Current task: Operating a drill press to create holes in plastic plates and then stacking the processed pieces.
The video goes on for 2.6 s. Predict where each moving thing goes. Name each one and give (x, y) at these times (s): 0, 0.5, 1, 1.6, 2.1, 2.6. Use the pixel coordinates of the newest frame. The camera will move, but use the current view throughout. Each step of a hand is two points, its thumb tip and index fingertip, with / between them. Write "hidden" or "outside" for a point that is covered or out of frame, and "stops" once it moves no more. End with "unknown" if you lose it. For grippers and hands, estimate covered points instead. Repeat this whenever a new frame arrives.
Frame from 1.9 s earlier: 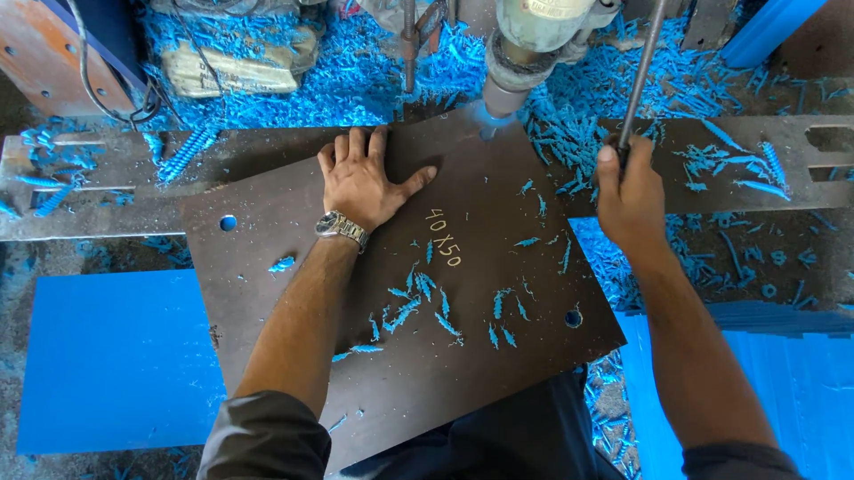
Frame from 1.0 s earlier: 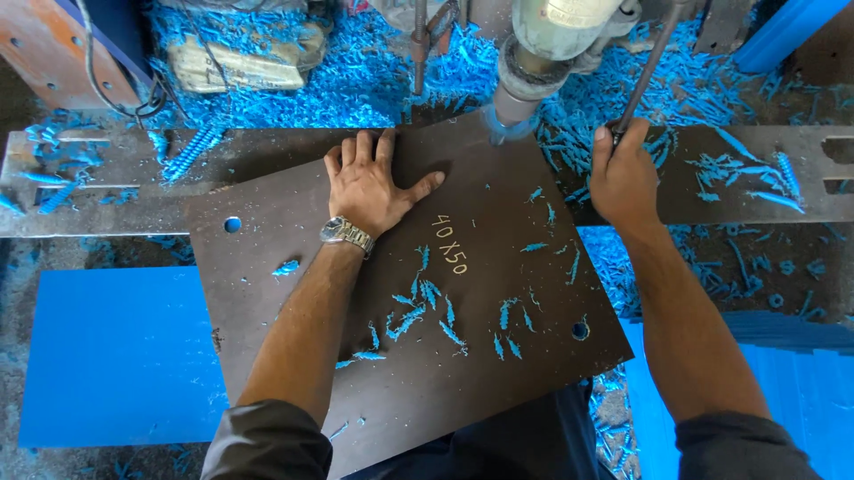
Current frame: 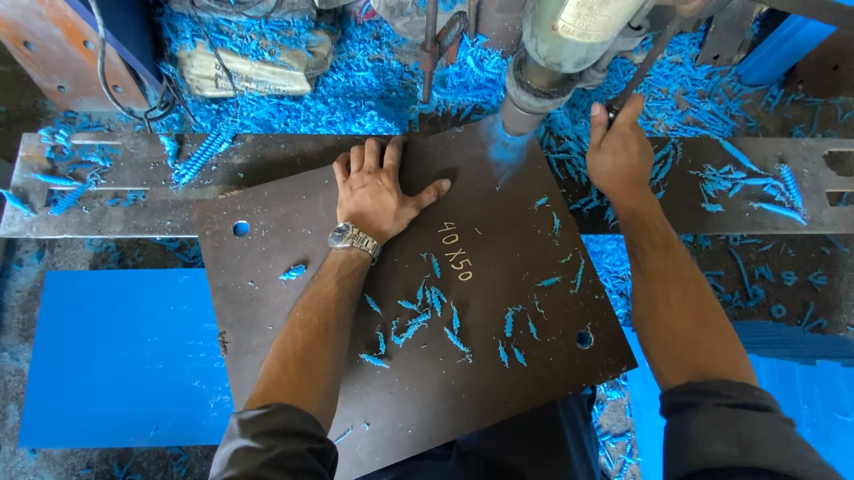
drill press metal feed lever: (646, 64) (649, 54) (640, 43) hidden hidden (718, 65)
right hand: (596, 109)/(633, 98) (600, 92)/(651, 70) (596, 75)/(618, 49) (628, 24)/outside (597, 16)/outside (653, 79)/(658, 56)

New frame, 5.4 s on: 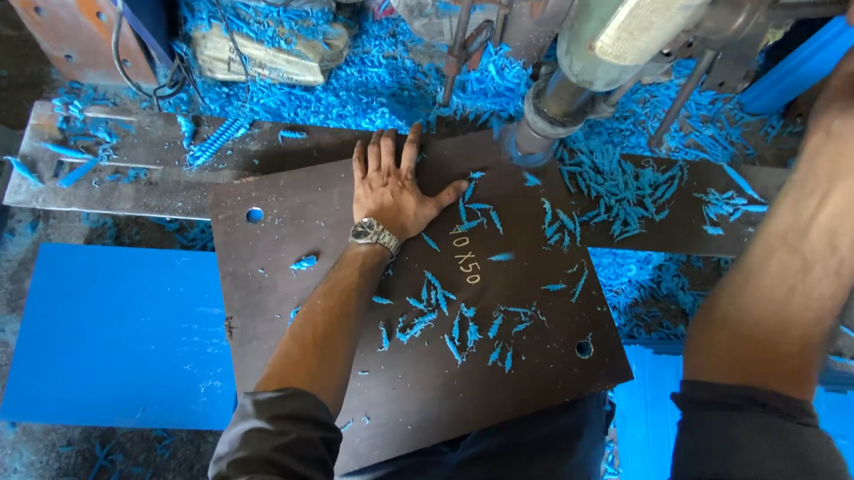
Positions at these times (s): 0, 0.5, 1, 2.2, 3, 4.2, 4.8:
brown template board marked 40X50: (420, 289) (422, 294) (427, 302) (415, 365) (416, 368) (382, 335) (425, 302)
drill press metal feed lever: hidden (783, 40) hidden (715, 115) stops
left hand: (465, 188)/(411, 121) (467, 191)/(412, 126) (472, 197)/(420, 133) (506, 291)/(473, 219) outside/(390, 479) (235, 367)/(199, 336) (289, 276)/(254, 244)

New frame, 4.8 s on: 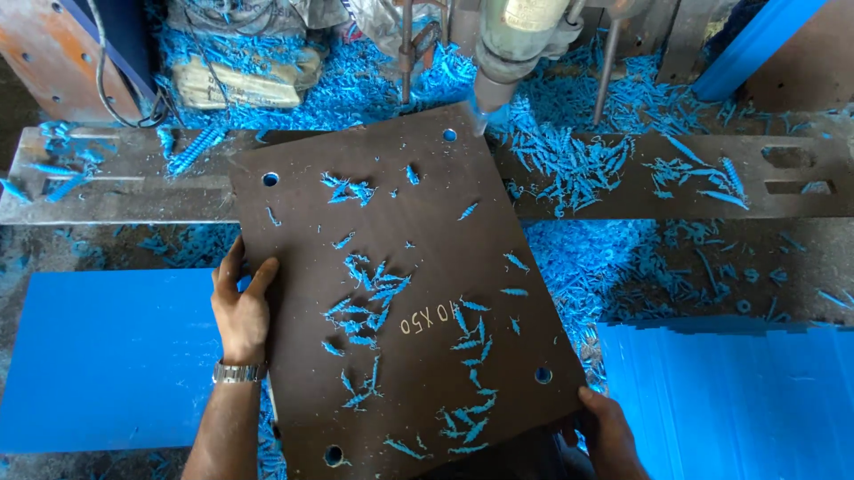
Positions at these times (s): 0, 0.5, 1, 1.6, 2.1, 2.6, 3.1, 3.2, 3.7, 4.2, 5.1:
brown template board marked 40X50: (403, 283) (413, 284) (416, 286) (423, 283) stops
drill press metal feed lever: (607, 72) (607, 72) (607, 72) (607, 72) (673, 60) (618, 74) (609, 74) (608, 72) (598, 66) stops
left hand: (273, 264)/(241, 240) (286, 251)/(255, 222) (361, 181)/(320, 131) (395, 159)/(353, 129) (396, 158)/(354, 132) (399, 158)/(353, 129) (399, 158)/(356, 129) (399, 158)/(356, 128) (399, 158)/(360, 134) stops
right hand: (586, 393)/(563, 404) (586, 405)/(564, 412) (593, 411)/(585, 408) unknown

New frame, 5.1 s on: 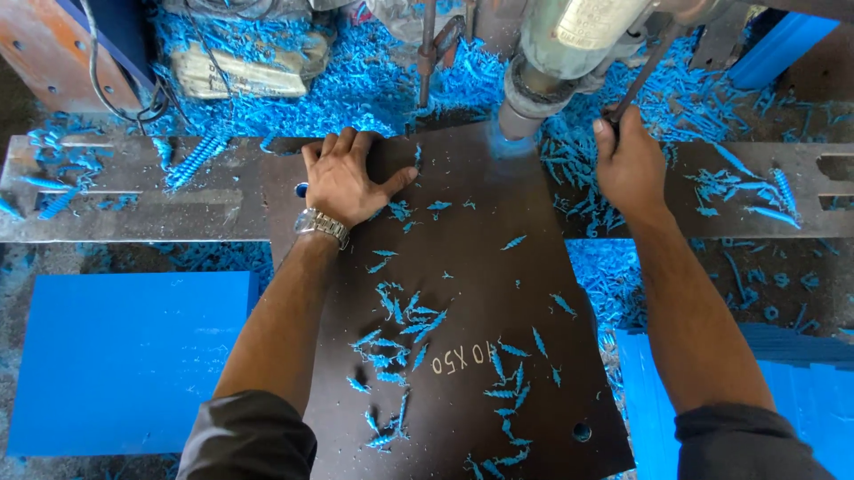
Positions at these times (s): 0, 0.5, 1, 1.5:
right hand: (600, 121)/(615, 116) (599, 107)/(616, 98) (601, 97)/(627, 66) (605, 85)/(618, 77)

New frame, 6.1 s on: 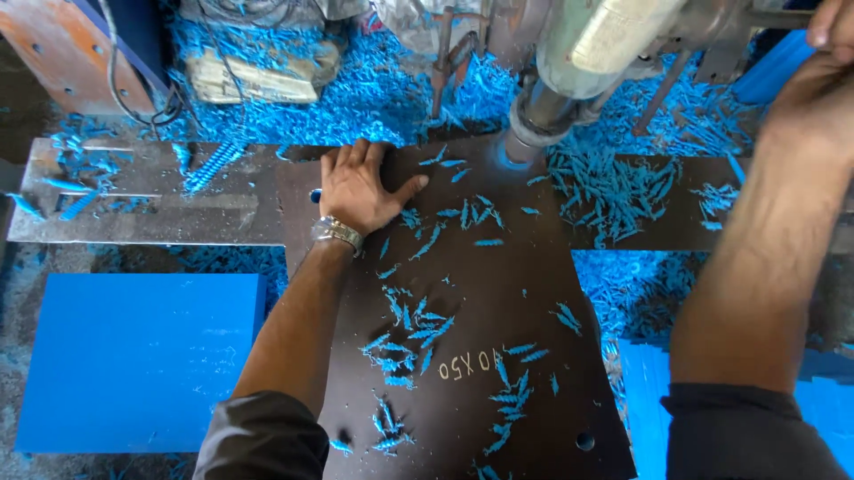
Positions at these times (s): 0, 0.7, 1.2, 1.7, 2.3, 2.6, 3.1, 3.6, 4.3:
brown template board marked 40X50: (444, 320) (446, 320) (444, 319) (438, 328) (414, 344) (432, 341) (448, 347) (455, 388) (459, 404)
drill press metal feed lever: (774, 20) (720, 43) (675, 60) (712, 84) (712, 84) (712, 84) hidden hidden hidden
left hand: (424, 183)/(383, 150) (422, 182)/(384, 144) (424, 180)/(386, 147) (400, 198)/(350, 157) (344, 242)/(276, 210) (320, 251)/(260, 236) (291, 324)/(231, 327) (294, 426)/(261, 448) (306, 472)/(266, 453)
right hand: outside/(844, 72) outside/(803, 1) (682, 69)/(642, 96) (645, 312)/(637, 314) (632, 373)/(614, 374) (658, 329)/(621, 317) (638, 280)/(607, 273) (635, 348)/(617, 341) (631, 341)/(629, 356)

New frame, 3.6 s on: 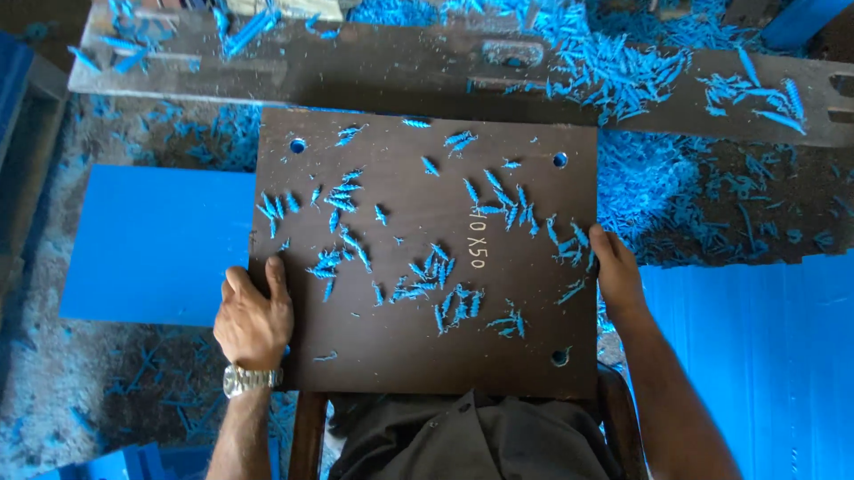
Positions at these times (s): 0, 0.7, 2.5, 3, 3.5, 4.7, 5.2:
brown template board marked 40X50: (424, 253) (427, 263) hidden hidden (748, 217) (706, 212) (701, 223)
stack of blue plastic plates with corner holes: hidden hidden (452, 305) (452, 305) (438, 306) (425, 300) (449, 290)
left hand: (275, 261)/(248, 286) (284, 293)/(250, 280) (701, 208)/(694, 211) (569, 271)/(565, 251) (498, 320)/(495, 301) (586, 381)/(604, 337) (254, 254)/(241, 243)

